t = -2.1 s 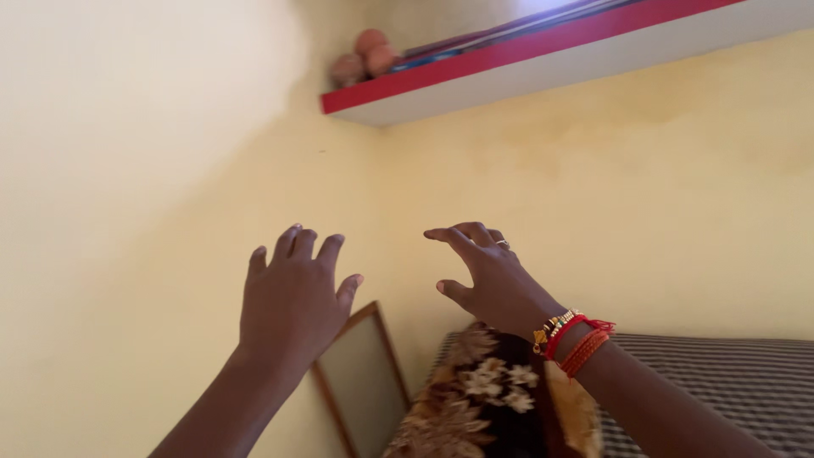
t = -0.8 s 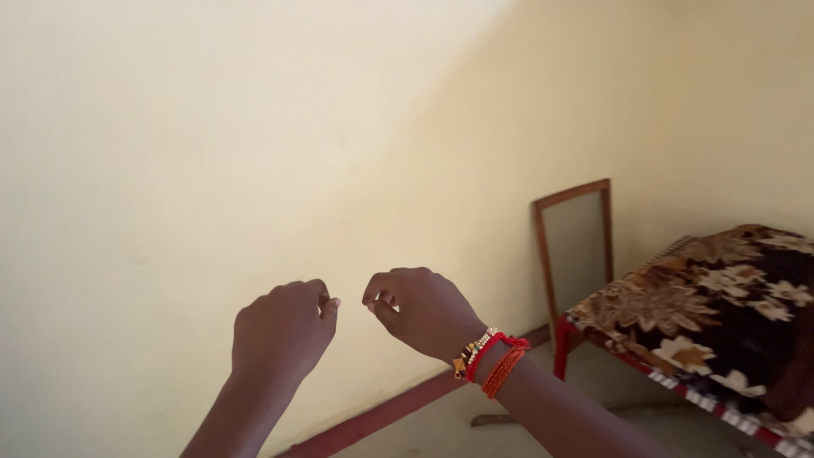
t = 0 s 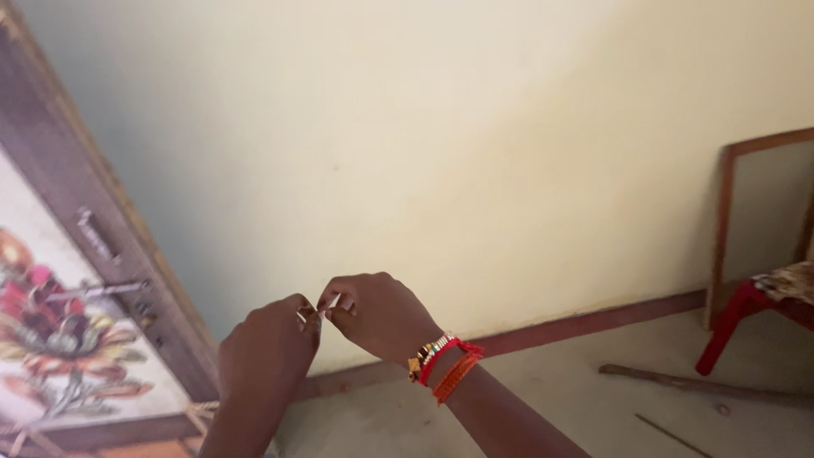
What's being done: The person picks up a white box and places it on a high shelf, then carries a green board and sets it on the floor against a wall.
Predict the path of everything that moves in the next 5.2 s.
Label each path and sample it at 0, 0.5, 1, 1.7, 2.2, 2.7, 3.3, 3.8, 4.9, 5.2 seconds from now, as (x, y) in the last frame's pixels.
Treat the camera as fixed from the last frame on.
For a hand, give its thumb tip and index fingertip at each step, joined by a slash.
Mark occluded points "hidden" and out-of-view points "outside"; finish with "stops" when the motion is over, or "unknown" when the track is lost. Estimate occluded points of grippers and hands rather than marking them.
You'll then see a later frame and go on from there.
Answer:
left hand: (315, 319)/(309, 321) (149, 388)/(143, 391) outside outside outside outside outside outside unknown
right hand: (331, 310)/(325, 313) (192, 369)/(184, 366) (11, 325)/(5, 309) outside outside outside outside outside unknown

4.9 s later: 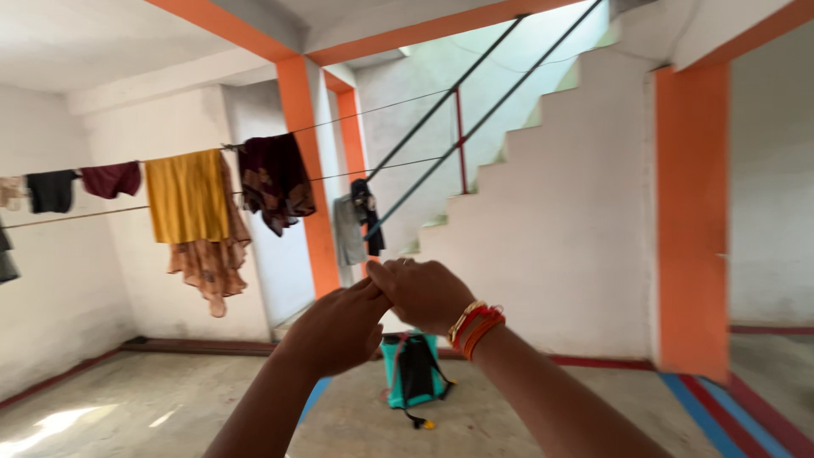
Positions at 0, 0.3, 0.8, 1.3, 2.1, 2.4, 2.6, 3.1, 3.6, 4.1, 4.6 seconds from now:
left hand: (374, 332)/(393, 293) (404, 291)/(398, 257) (392, 250)/(386, 229) (355, 242)/(349, 226) (329, 225)/(326, 214) (308, 223)/(305, 213) (292, 227)/(288, 217) (257, 243)/(249, 230) (224, 254)/(211, 241) (171, 265)/(156, 247) (92, 226)/(70, 214)
right hand: (396, 293)/(384, 275) (394, 255)/(388, 245) (379, 226)/(374, 218) (345, 226)/(339, 215) (321, 215)/(318, 206) (296, 215)/(292, 206) (278, 218)/(275, 212) (240, 234)/(237, 228) (205, 240)/(203, 233) (147, 253)/(137, 233) (50, 240)/(28, 220)

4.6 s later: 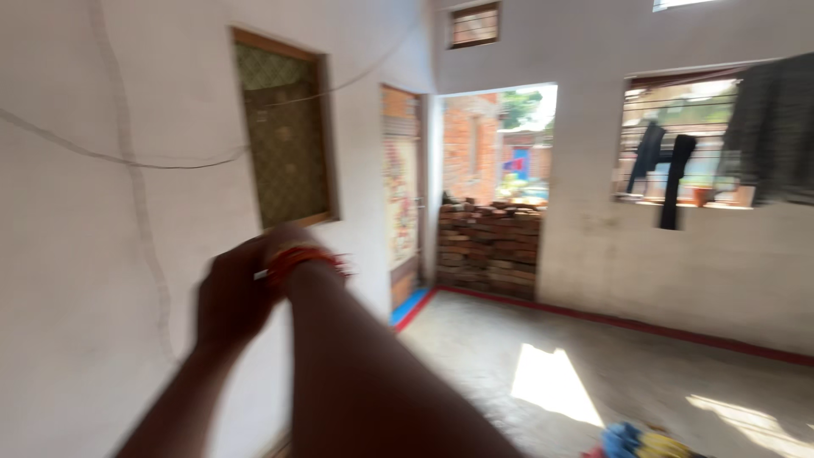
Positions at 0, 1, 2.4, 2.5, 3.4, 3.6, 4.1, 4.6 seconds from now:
left hand: (283, 272)/(276, 246) (156, 334)/(166, 317) (226, 449)/(233, 435) outside/(233, 446) outside outside outside outside
right hand: (195, 288)/(202, 254) (155, 326)/(152, 320) (225, 444)/(220, 442) (225, 454)/(222, 450) outside outside outside outside

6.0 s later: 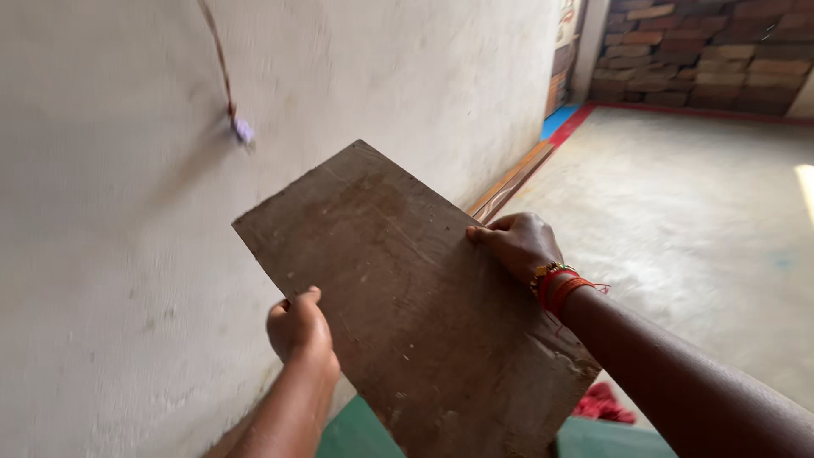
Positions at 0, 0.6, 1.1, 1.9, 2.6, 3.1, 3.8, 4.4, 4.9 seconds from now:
brown rectangular wooden board: (410, 310) (289, 108) hidden hidden hidden hidden hidden hidden hidden
left hand: (313, 289)/(302, 296) (216, 159)/(218, 156) outside (10, 41)/(20, 55) outside unknown
right hand: (471, 230)/(481, 238) (486, 29)/(512, 56) outside outside outside unknown

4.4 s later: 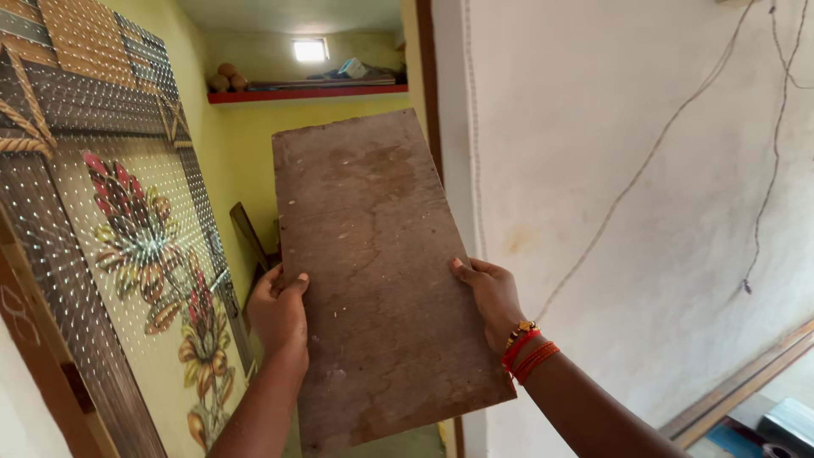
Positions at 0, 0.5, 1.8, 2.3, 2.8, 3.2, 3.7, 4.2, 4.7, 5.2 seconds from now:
brown rectangular wooden board: (375, 274) (345, 250) (353, 223) (344, 210) (325, 206) (311, 209) (296, 211) (283, 219) (277, 232) (275, 261)
left hand: (303, 279)/(290, 270) (293, 250)/(284, 244) (316, 218)/(311, 216) (312, 200)/(306, 197) (298, 201)/(292, 200) (287, 203)/(281, 202) (273, 206)/(266, 205) (262, 221)/(256, 221) (255, 232)/(251, 233) (253, 259)/(250, 260)
right hand: (454, 262)/(450, 268) (395, 236)/(394, 245) (384, 215)/(383, 219) (377, 199)/(374, 202) (353, 199)/(352, 204) (336, 202)/(336, 204) (322, 201)/(322, 204) (306, 207)/(307, 211) (299, 228)/(299, 234) (295, 252)/(298, 257)

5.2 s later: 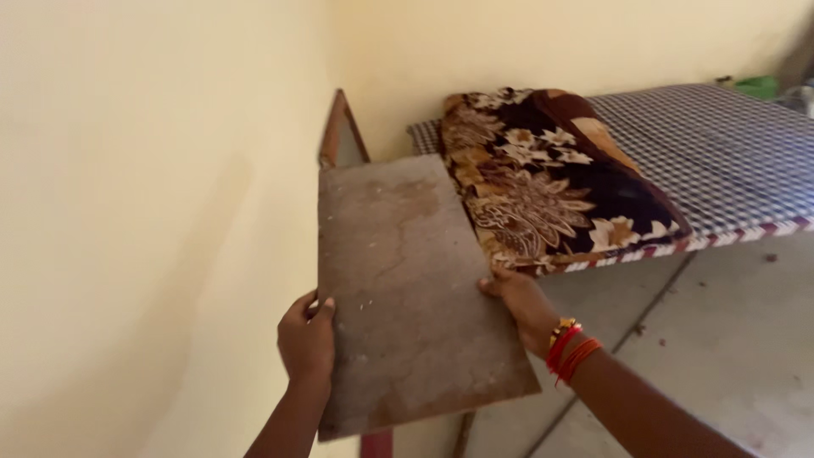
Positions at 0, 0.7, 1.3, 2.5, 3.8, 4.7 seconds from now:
brown rectangular wooden board: (404, 285) (400, 373) (388, 420) (370, 434) stops
left hand: (332, 297)/(320, 289) (345, 397)/(338, 389) (340, 450)/(335, 442) outside outside (396, 402)/(414, 374)
right hand: (482, 276)/(485, 275) (461, 424)/(468, 408) outside/(454, 457) outside outside (509, 434)/(487, 387)

